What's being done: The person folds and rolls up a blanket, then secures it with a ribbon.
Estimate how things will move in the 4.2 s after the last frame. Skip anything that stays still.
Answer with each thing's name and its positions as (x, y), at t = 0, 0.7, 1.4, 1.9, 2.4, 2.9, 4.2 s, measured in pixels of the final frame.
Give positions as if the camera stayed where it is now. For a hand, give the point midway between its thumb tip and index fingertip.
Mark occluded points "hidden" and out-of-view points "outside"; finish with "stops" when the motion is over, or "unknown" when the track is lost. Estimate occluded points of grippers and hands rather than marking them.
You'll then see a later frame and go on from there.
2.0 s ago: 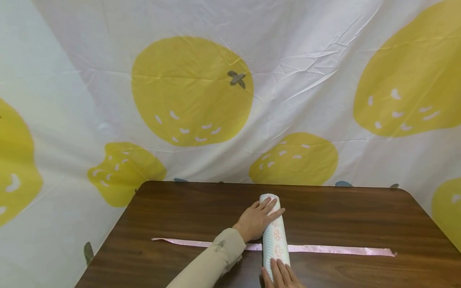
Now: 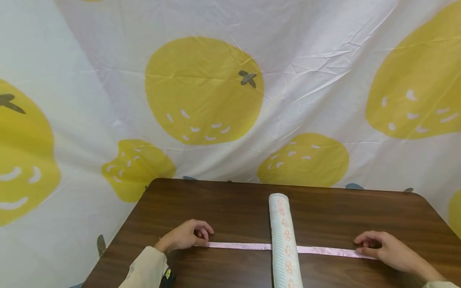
pink satin ribbon: (299, 250) (299, 250) (299, 249) (299, 246) (298, 243) (298, 242) (264, 241)
left hand: (215, 234) (215, 235) (219, 235) (224, 227) stops
right hand: (351, 241) (353, 245) (353, 241) (358, 233) (361, 226) (356, 211) (248, 226)

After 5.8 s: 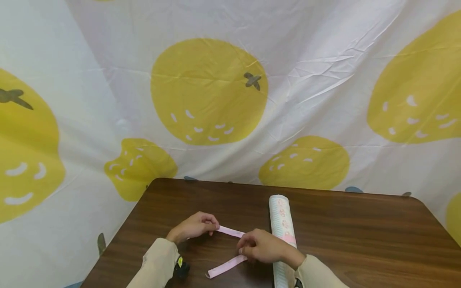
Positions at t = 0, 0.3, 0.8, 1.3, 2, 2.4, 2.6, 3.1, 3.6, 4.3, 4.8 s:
pink satin ribbon: (287, 239) (257, 251) (265, 248) (273, 244) (283, 238) stops
left hand: (223, 223) (224, 218) (235, 216) (239, 218) (257, 233) (266, 236) (269, 240) (266, 238) (263, 238) (262, 236) (275, 223)
right hand: (241, 245) (237, 226) (234, 215) (251, 217) (299, 229) (315, 228) (320, 229) (329, 240) (330, 251) (332, 255) (300, 233)

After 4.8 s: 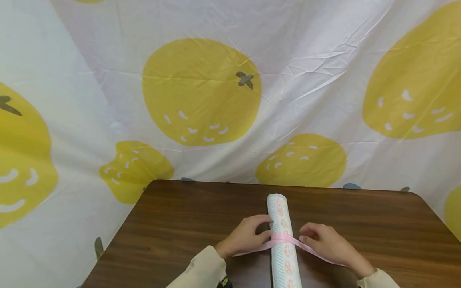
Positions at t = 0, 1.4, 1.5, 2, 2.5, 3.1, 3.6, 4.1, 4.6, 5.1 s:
left hand: (272, 222) (284, 228) (284, 227) (283, 225) (284, 225) (278, 222) (271, 231) (271, 234) (275, 237) (269, 232)
right hand: (298, 232) (286, 232) (287, 231) (287, 232) (287, 230) (288, 228) (285, 224) stops

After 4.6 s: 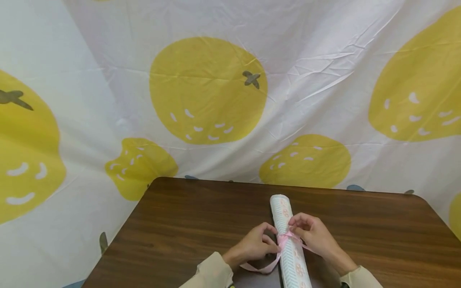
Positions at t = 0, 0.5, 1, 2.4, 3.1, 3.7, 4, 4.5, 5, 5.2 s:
left hand: (278, 237) (272, 232) (273, 235) (272, 236) (271, 236) (275, 237) (273, 238) (268, 232) (262, 229) (260, 230)
right hand: (289, 222) (291, 222) (294, 230) (315, 233) (322, 240) (330, 240) (330, 236) (330, 240) (330, 246) (329, 249)

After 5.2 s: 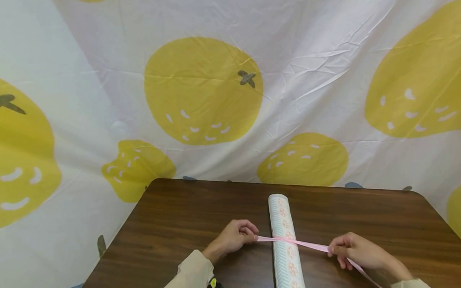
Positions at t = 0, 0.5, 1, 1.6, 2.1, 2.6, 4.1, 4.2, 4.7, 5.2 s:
left hand: (259, 230) (258, 233) (266, 235) (274, 235) (275, 227) stops
right hand: (328, 247) (325, 247) (325, 246) (324, 246) (324, 246) (327, 246) (274, 204) (272, 205) (279, 208) (283, 224)

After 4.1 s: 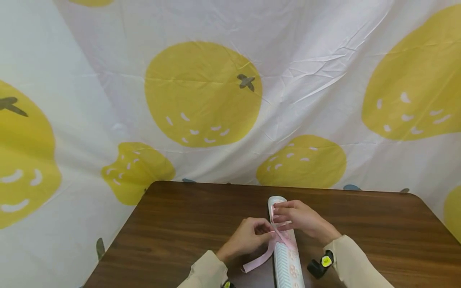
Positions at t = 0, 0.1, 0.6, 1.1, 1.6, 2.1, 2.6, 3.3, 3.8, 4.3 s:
left hand: (275, 230) (275, 230) (276, 229) (278, 228) (279, 227) (272, 213) (272, 213) (258, 220) (275, 247) (297, 264)
right hand: (273, 206) (272, 207) (278, 210) (282, 225) (276, 229) (277, 228) (278, 229) (279, 225) stops

